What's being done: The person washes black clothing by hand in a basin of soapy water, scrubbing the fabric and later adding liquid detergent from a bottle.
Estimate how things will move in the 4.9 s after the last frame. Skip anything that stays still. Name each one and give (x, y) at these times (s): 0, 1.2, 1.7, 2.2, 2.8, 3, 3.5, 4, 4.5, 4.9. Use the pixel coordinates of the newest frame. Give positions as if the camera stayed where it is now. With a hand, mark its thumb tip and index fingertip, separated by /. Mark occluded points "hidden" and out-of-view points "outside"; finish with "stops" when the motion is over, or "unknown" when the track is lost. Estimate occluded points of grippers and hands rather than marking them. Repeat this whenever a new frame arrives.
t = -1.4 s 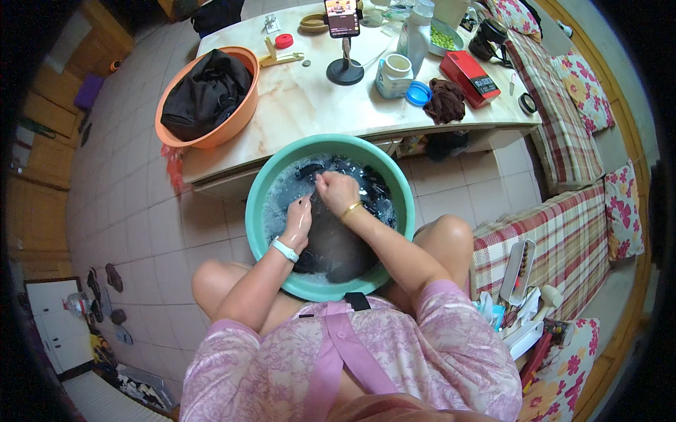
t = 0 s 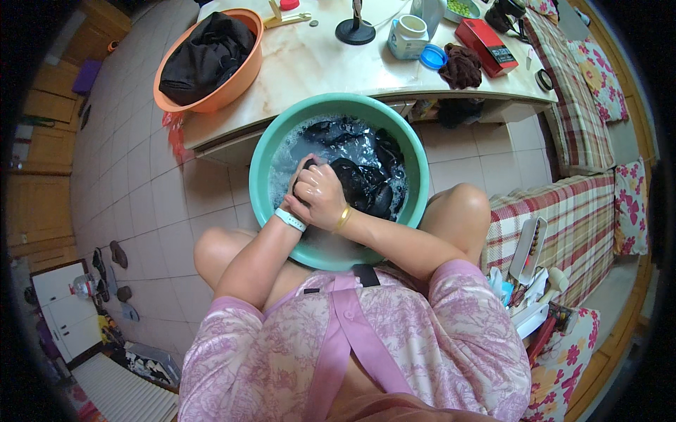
wet black garment: (351, 177) (342, 183) (342, 189) (349, 183) (344, 190) (340, 185) (340, 190) (344, 187) (344, 188) (332, 185)
left hand: (307, 157)/(318, 154) (302, 157)/(296, 145) (332, 172)/(325, 168) (304, 146)/(321, 151) (321, 153)/(323, 158) (318, 158)/(314, 151) (311, 147)/(312, 149) (311, 152)/(328, 153) (337, 157)/(342, 161) (291, 147)/(303, 144)
right hand: (289, 200)/(305, 198) (377, 145)/(376, 132) (356, 159)/(359, 151) (312, 177)/(319, 170) (337, 140)/(351, 145) (344, 152)/(352, 143) (332, 159)/(336, 152) (303, 184)/(312, 179) (327, 141)/(331, 128) (337, 175)/(347, 161)

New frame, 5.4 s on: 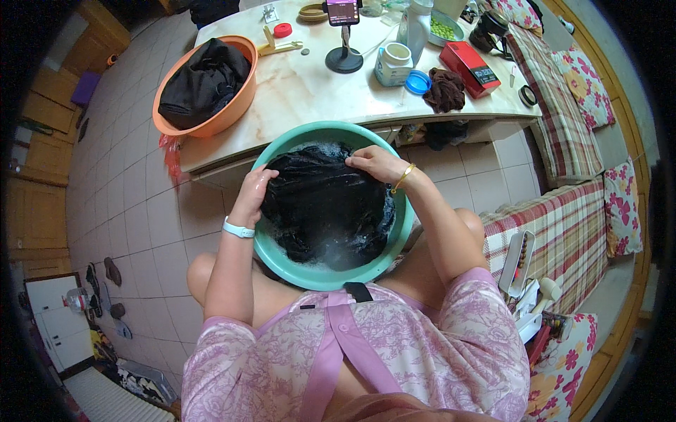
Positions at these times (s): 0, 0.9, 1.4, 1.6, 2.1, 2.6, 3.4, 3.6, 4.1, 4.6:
left hand: (274, 173)/(278, 170) (318, 200)/(312, 186) (295, 162)/(309, 166) (299, 171)/(315, 171) (308, 177)/(317, 182) (311, 188)/(299, 176) (301, 174)/(321, 176) (302, 178)/(320, 179) (309, 183)/(301, 167) (297, 170)/(299, 166)
right hand: (346, 162)/(354, 171) (336, 188)/(336, 172) (300, 200)/(301, 190) (288, 221)/(295, 211) (308, 177)/(319, 178) (328, 178)/(342, 166) (291, 213)/(300, 208) (296, 196)/(307, 196) (329, 175)/(336, 163) (323, 182)/(321, 171)

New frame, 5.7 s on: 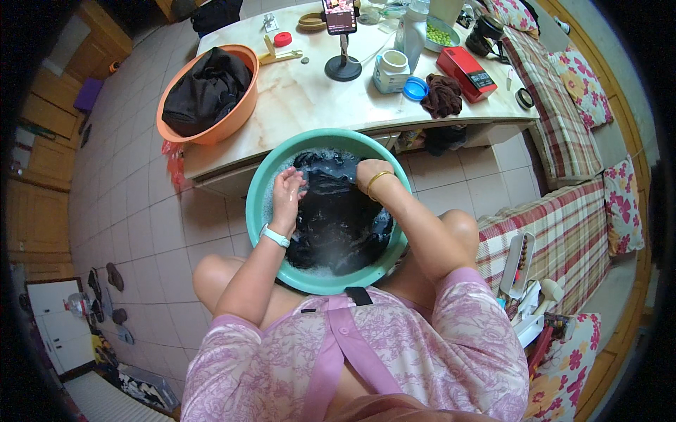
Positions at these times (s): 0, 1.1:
right hand: (356, 176)/(361, 177) (339, 174)/(339, 159)

